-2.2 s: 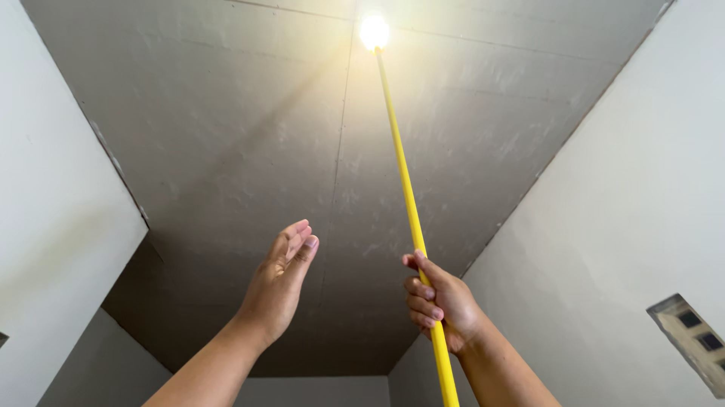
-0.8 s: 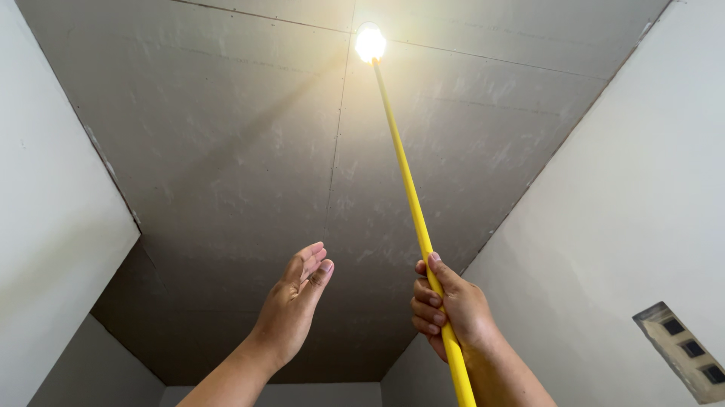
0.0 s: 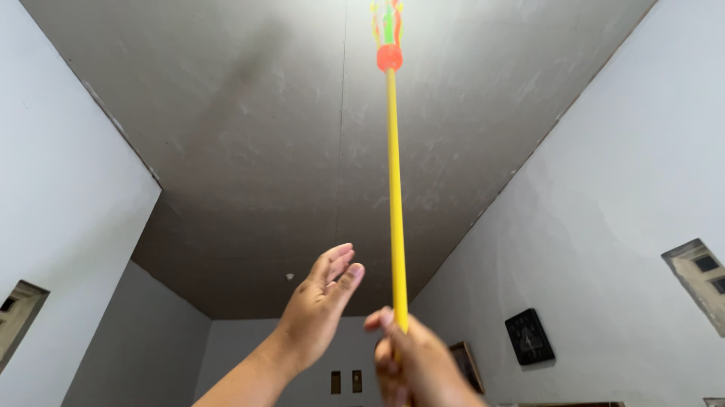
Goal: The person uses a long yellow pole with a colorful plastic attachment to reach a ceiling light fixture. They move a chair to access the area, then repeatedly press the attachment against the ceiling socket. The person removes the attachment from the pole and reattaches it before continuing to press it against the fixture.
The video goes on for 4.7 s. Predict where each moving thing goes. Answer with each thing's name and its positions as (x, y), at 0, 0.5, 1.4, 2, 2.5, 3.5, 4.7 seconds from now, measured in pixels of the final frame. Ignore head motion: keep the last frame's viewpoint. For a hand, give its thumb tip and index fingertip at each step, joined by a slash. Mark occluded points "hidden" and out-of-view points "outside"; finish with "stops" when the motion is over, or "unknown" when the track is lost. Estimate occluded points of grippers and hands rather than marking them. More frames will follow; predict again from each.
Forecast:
yellow pole with colorful bulb-changer head: (395, 187) (354, 302) outside outside outside outside outside
left hand: (356, 264)/(351, 246) (373, 335)/(368, 324) outside unknown
right hand: (391, 318)/(377, 336) outside outside outside outside outside unknown

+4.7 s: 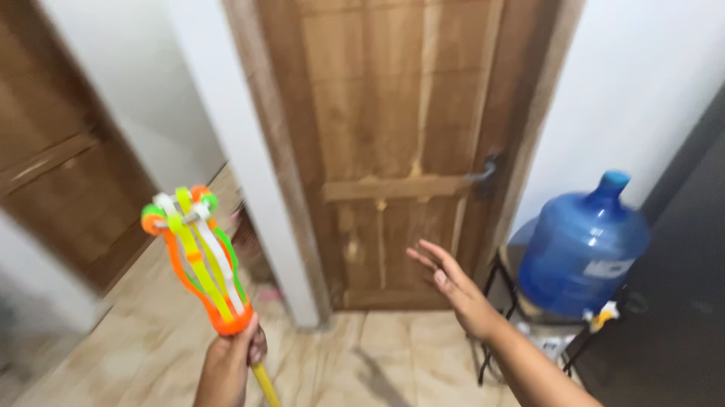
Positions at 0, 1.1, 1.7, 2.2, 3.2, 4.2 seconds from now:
yellow pole with colorful bulb-changer head: (221, 300) (394, 174) (386, 182) (403, 176) (455, 167) (463, 129)
wooden door with silver handle: (402, 141) (392, 129) (398, 119) (405, 110) (405, 81) hidden
left hand: (252, 316)/(257, 334) (410, 193)/(404, 198) (399, 199)/(397, 200) (413, 198)/(412, 200) (455, 199)/(453, 205) (459, 144)/(464, 156)
right hand: (437, 273)/(421, 242) (486, 224)/(495, 238) (485, 243)/(502, 248) (488, 234)/(500, 242) outside (538, 122)/(562, 105)

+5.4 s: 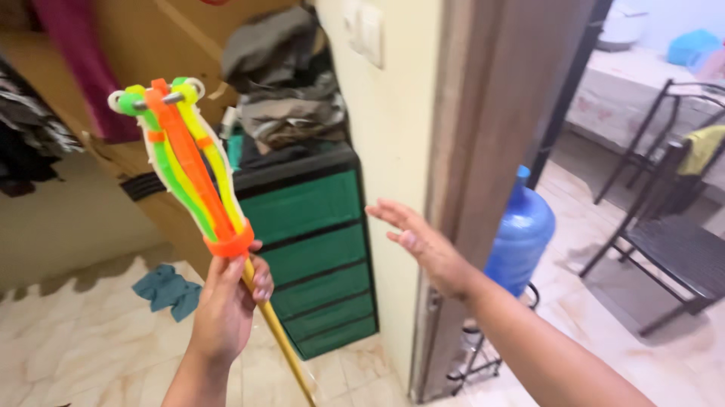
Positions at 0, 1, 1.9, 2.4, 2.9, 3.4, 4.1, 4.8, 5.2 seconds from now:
yellow pole with colorful bulb-changer head: (230, 243) (368, 254) (363, 247) (362, 250) (362, 250) hidden hidden hidden hidden
left hand: (233, 263)/(251, 244) (372, 246)/(371, 243) (367, 233)/(364, 230) (364, 264)/(363, 264) (545, 310)/(553, 301) (689, 195)/(693, 194) outside outside outside
right hand: (403, 233)/(380, 201) (388, 245)/(385, 230) (383, 248)/(384, 234) (389, 250)/(388, 232) (654, 271)/(594, 247) outside outside outside outside

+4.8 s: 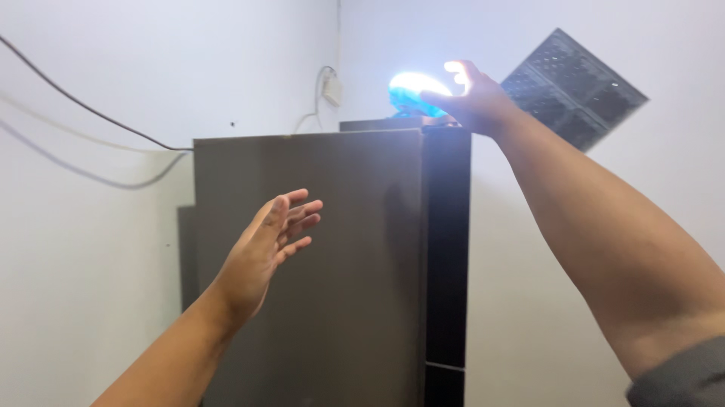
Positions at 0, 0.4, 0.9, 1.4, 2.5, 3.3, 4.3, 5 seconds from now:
blue portable LED lamp: (421, 94) (425, 91) (198, 117) hidden hidden hidden hidden hidden
left hand: (276, 198)/(306, 194) (215, 224)/(250, 221) outside/(26, 287) unknown
right hand: (422, 97)/(455, 64) (408, 103)/(417, 89) (169, 135)/(156, 92) unknown

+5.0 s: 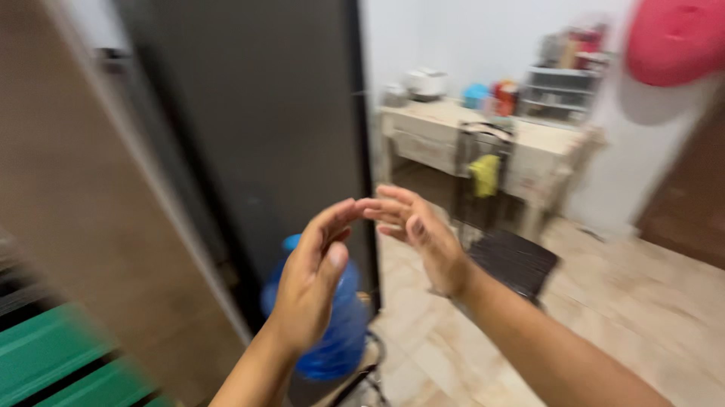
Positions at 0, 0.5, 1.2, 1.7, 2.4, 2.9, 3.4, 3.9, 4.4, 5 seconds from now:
black padded chair with yellow cloth: (504, 249) (504, 249) (504, 249) (504, 249) (498, 246) (517, 271) (550, 392) outside outside outside
left hand: (342, 248)/(352, 207) (459, 186)/(468, 185) (458, 166)/(461, 171) (459, 192)/(453, 192) (454, 241)/(450, 243) (505, 291)/(511, 305) outside outside outside outside
right hand: (417, 218)/(381, 191) (570, 198)/(547, 196) (543, 180)/(531, 186) (514, 187)/(509, 193) (490, 194)/(489, 191) (462, 220)/(457, 219) (424, 315)/(413, 311) (260, 406)/(253, 396) outside outside

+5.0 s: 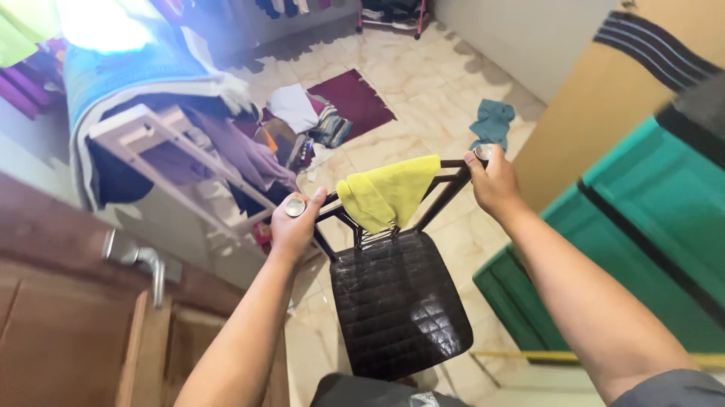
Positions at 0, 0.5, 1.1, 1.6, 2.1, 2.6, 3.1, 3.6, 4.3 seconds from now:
black padded chair with yellow cloth: (397, 277) (393, 161) (412, 86) (396, 64) (393, 57) (396, 51) (392, 64) (392, 64) hidden
left hand: (322, 194)/(314, 211) (340, 93)/(332, 106) (359, 40)/(354, 51) (355, 26)/(351, 36) (353, 22)/(350, 32) (349, 18)/(346, 29) (355, 43)/(343, 55) (366, 74)/(368, 75) (557, 69)/(569, 80)
right hand: (469, 156)/(480, 152) (457, 73)/(468, 74) (446, 13)/(456, 14) (429, 5)/(438, 7) (417, 4)/(425, 6) outside (425, 35)/(432, 31) (460, 68)/(471, 65) (592, 153)/(625, 166)

